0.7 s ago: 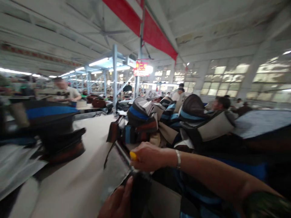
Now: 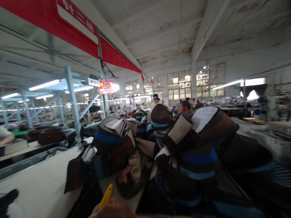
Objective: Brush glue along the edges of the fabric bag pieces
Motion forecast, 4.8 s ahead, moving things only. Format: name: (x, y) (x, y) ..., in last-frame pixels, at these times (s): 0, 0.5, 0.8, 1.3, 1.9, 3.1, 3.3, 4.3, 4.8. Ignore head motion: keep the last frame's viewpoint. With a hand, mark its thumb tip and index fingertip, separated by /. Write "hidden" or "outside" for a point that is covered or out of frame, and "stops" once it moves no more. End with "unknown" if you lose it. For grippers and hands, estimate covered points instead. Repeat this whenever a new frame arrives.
yellow-handled glue brush: (99, 205) outside (96, 194) (76, 211) (120, 157) (115, 192) (118, 195) outside outside

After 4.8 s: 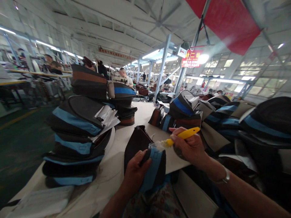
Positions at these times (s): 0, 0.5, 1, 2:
yellow-handled glue brush: (177, 138) (172, 140) (168, 144) (166, 147)
left hand: (151, 160)/(152, 153) (156, 164)/(161, 157) (158, 167)/(163, 163) (150, 164)/(146, 153)
right hand: (171, 139)/(172, 144) (168, 140)/(173, 145) (161, 146)/(166, 150) (169, 139)/(170, 145)

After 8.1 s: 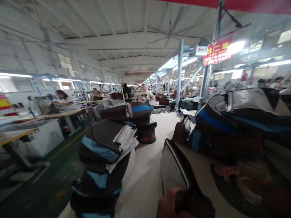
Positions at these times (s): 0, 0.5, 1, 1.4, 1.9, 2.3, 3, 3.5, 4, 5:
yellow-handled glue brush: hidden outside outside (239, 189) (259, 200) (245, 192) (223, 185) outside (202, 192) (282, 160)
black bag piece with brown and blue stripes: (182, 179) (187, 179) (193, 181) (200, 188) (198, 188) (199, 191) (193, 192) (189, 210) (177, 213) (185, 206)
left hand: outside/(186, 197) (190, 192)/(192, 189) (201, 188)/(202, 182) (209, 193)/(212, 195) (206, 191)/(210, 191) (209, 197)/(212, 201) outside/(218, 212) (175, 181)/(173, 176) (170, 193)/(170, 175) (169, 168)/(169, 163)

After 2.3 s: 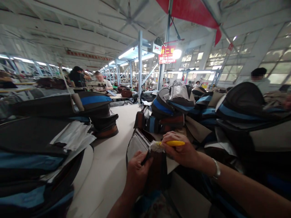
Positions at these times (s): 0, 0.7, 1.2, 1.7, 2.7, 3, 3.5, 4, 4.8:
yellow-handled glue brush: (166, 144) (158, 146) (161, 165) (145, 155) (179, 121) (175, 136) (159, 152) (149, 150) (170, 137)
black bag piece with brown and blue stripes: (146, 157) (143, 161) (139, 173) (129, 180) (135, 171) (135, 165) (135, 164) (139, 178) (137, 174)
left hand: (152, 158)/(154, 160) (155, 170)/(157, 165) (128, 158)/(128, 155) (124, 169)/(125, 156) (122, 149)/(124, 146) (122, 138)/(121, 135) (148, 185)/(140, 168) (142, 171)/(142, 176) (142, 170)/(144, 164)
right hand: (165, 144)/(165, 146) (156, 148)/(162, 151) (164, 151)/(164, 156) (151, 142)/(150, 148) (178, 116)/(177, 120) (179, 134)/(182, 138) (164, 148)/(166, 154) (147, 147)/(150, 153) (160, 138)/(164, 144)

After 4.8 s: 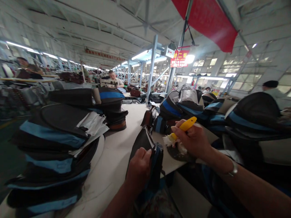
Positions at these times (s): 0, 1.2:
yellow-handled glue brush: (180, 130) (172, 144)
left hand: (151, 158)/(153, 154) (140, 148)/(137, 145)

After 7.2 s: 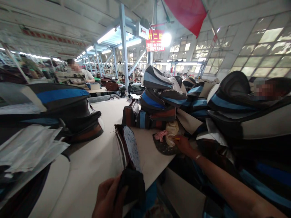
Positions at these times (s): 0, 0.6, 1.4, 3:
yellow-handled glue brush: (175, 139) (184, 132) (148, 157) hidden
black bag piece with patterned lining: (130, 167) (132, 165) (131, 172) (119, 174)
left hand: (122, 189)/(122, 178) (134, 172)/(138, 166) (139, 173)/(144, 167) (102, 196)/(95, 192)
right hand: (174, 139)/(174, 139) (181, 130)/(183, 136) (147, 160)/(148, 161) unknown

